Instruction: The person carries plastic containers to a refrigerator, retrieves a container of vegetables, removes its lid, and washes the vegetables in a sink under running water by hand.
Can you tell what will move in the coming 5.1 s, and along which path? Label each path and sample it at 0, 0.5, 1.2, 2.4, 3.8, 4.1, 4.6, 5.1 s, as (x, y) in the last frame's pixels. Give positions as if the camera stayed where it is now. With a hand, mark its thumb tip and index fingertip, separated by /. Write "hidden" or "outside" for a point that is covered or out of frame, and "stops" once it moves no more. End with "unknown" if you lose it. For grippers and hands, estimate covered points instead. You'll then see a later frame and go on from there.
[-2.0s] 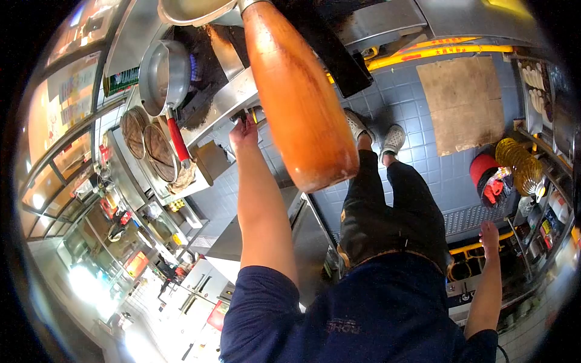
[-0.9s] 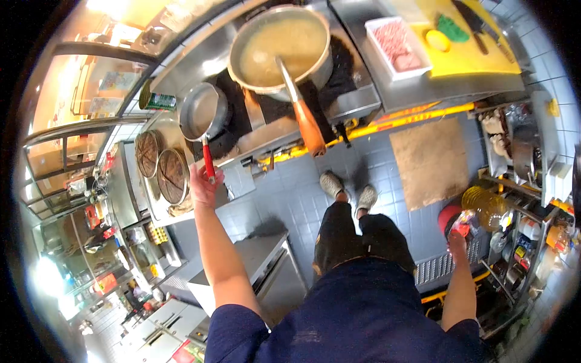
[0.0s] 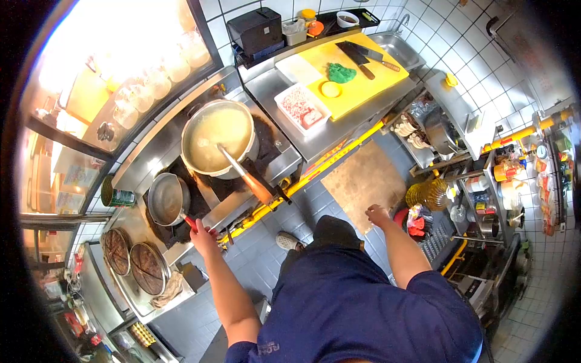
plastic tub of chopped meat: (302, 109) (302, 109) (302, 109) (302, 108) (368, 117) (403, 120) (394, 120) (396, 123)
translucent meat tub lid: (299, 71) (299, 71) (298, 66) (304, 100) (381, 111) (415, 115) (405, 116) (407, 118)
left hand: (196, 220)/(200, 223) (239, 275)/(234, 279) (322, 274)/(316, 277) (301, 119)/(287, 115) (376, 118)/(367, 124) (419, 114)/(410, 118) (409, 116)/(402, 119) (411, 118)/(404, 122)
right hand: (366, 213)/(368, 212) (353, 144)/(355, 146) (307, 86)/(299, 72) (313, 123)/(309, 119) (411, 117)/(407, 120) (475, 144)/(469, 147) (489, 138)/(487, 146) (491, 141)/(487, 143)

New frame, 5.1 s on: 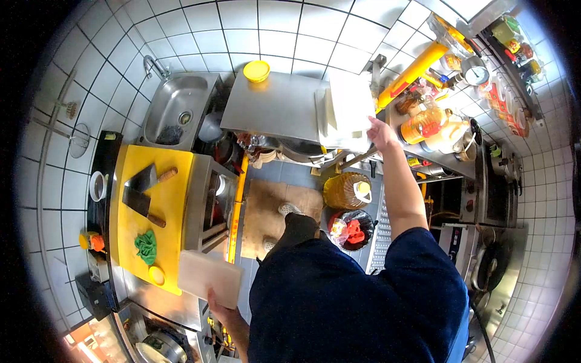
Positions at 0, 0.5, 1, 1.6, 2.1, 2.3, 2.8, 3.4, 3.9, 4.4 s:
plastic tub of chopped meat: (210, 280) (206, 249) (214, 256) (234, 201) (244, 187) (235, 193) (228, 182) (220, 170) (220, 219) hidden
translucent meat tub lid: (210, 279) (207, 244) (215, 251) (239, 192) (245, 179) (233, 186) hidden hidden hidden hidden
small white lidded container: (351, 106) (287, 97) (281, 98) stops
large lidded plastic container: (338, 127) (338, 127) (337, 119) (336, 119) (317, 119) (268, 160) (242, 194) (227, 214) (241, 252) (262, 309)
large white plastic lid: hidden hidden hidden (340, 106) (340, 106) (340, 106) (340, 106) (339, 106) (334, 39) (174, 268)
left hand: (208, 290)/(212, 279) (206, 258)/(210, 247) (217, 267)/(215, 256) (232, 205)/(234, 194) (240, 193)/(236, 183) (244, 189)/(240, 177) (226, 205)/(237, 190) (220, 218)/(229, 204) (226, 269)/(228, 252) (268, 346)/(263, 332)
right hand: (370, 117)/(367, 120) (298, 110)/(303, 114) (344, 104)/(361, 94) (355, 114)/(353, 117) (342, 107)/(335, 102) (294, 138)/(282, 126) (272, 137)/(267, 142) (343, 145)/(342, 123) (352, 66)/(356, 62) (214, 221)/(217, 211)

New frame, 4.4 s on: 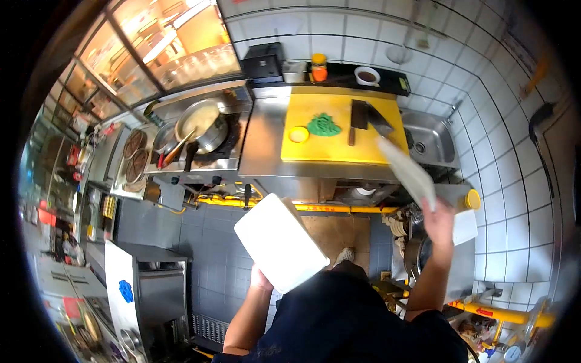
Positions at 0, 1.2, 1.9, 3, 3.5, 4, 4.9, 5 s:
plastic tub of chopped meat: hidden hidden hidden (78, 244) (71, 254) (66, 261) (62, 266) (61, 265)
large lidded plastic container: (281, 242) hidden (104, 256) (81, 245) (74, 252) (67, 262) (64, 270) (64, 269)
large white plastic lid: (406, 172) (102, 210) (71, 197) (64, 205) (62, 215) (60, 231) (57, 241) (58, 240)
right hand: (424, 201)/(427, 202) (123, 213)/(127, 211) (84, 195)/(87, 193) (68, 194)/(70, 196) (64, 203)/(67, 205) (62, 220)/(64, 222) (59, 233)/(61, 233) (59, 231)/(61, 232)

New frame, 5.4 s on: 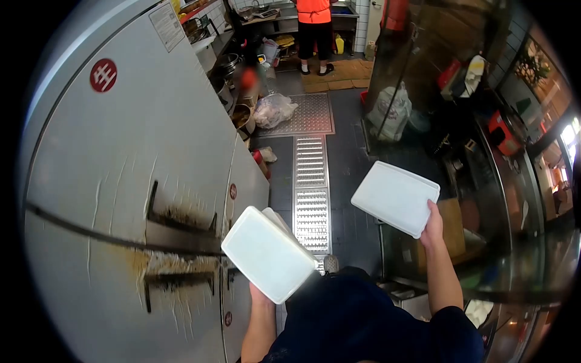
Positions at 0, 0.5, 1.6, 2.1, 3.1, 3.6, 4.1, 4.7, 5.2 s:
plastic tub of chopped meat: (276, 221) (268, 111) hidden hidden (280, 92) (336, 134) (387, 176) (420, 235) (412, 310)
translucent meat tub lid: hidden hidden hidden hidden (281, 92) (336, 135) (388, 177) (421, 234) (412, 311)
large lidded plastic container: (269, 254) (261, 130) (242, 80) (234, 82) (255, 64) (297, 108) (369, 248) (408, 318) (414, 327)
large white plastic lid: (396, 199) (318, 67) (192, 54) (163, 88) (177, 74) (177, 74) hidden hidden hidden
left hand: (254, 261)/(266, 250) (250, 140)/(259, 136) (238, 90)/(240, 92) (234, 91)/(235, 95) (280, 88)/(275, 98) (345, 125)/(345, 136) (396, 159)/(394, 177) (424, 212)/(424, 230) (423, 296)/(422, 303)
right hand: (429, 202)/(420, 198) (340, 72)/(336, 72) (206, 40)/(202, 41) (170, 64)/(167, 59) (246, 63)/(247, 76) (277, 106)/(281, 126) (357, 237)/(347, 255) (403, 310)/(390, 322) (398, 336)/(401, 331)

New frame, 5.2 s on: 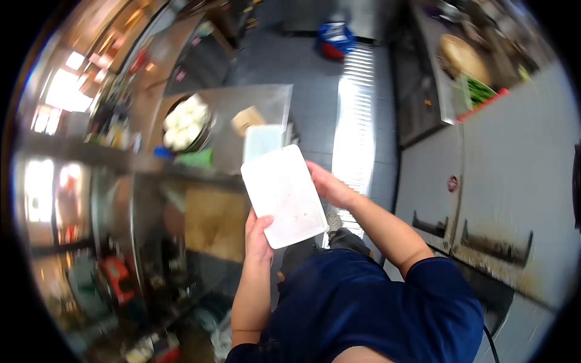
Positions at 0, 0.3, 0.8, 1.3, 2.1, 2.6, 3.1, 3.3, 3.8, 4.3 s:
plastic tub of chopped meat: (284, 197) (384, 181) (434, 238) (443, 221) (507, 336) hidden hidden hidden hidden hidden
translucent meat tub lid: (284, 196) (385, 181) (434, 238) (444, 221) (512, 335) hidden hidden hidden hidden hidden
large lidded plastic container: (264, 142) (264, 142) (264, 142) (264, 142) (264, 142) (264, 142) (264, 142) (265, 152) stops
tall grey refrigerator door: (522, 327) (522, 327) (522, 327) outside outside outside (492, 329) stops
short grey refrigerator door: (430, 186) (430, 186) (430, 186) (430, 186) (430, 186) (430, 186) (430, 186) (430, 186) (431, 182) (407, 151)
left hand: (270, 218)/(266, 197) (354, 198)/(362, 169) (409, 235)/(417, 221) (422, 215)/(427, 204) (506, 331)/(510, 316) (510, 319)/(508, 307) (290, 185)/(278, 165) (256, 169)/(243, 168) (245, 173)/(248, 173) (248, 173)/(252, 170)
right hand: (309, 170)/(296, 164) (403, 188)/(404, 172) (456, 269)/(454, 267) (489, 294)/(479, 304) (376, 334)/(388, 334) (417, 318)/(431, 326) (434, 246)/(456, 241) (411, 229)/(420, 215) (428, 234)/(433, 231) (361, 183)/(360, 173)

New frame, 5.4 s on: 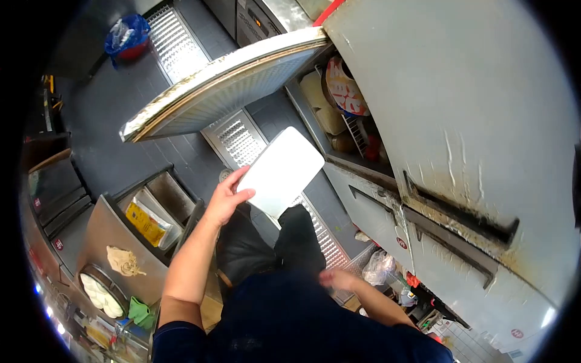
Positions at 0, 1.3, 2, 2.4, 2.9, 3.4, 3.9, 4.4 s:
large lidded plastic container: (281, 172) (363, 99) (363, 99) hidden hidden hidden hidden hidden
left hand: (254, 192)/(249, 168) (285, 113)/(279, 104) (266, 136)/(264, 120) (266, 139)/(263, 120) (266, 139)/(269, 121) (271, 134)/(269, 126) (272, 130)/(271, 129) (274, 135)/(269, 122)
right hand: (322, 286)/(318, 280) (291, 148)/(292, 142) (283, 126)/(283, 122) (294, 117)/(294, 116) (290, 116)/(290, 115) (289, 117)/(289, 118) stops

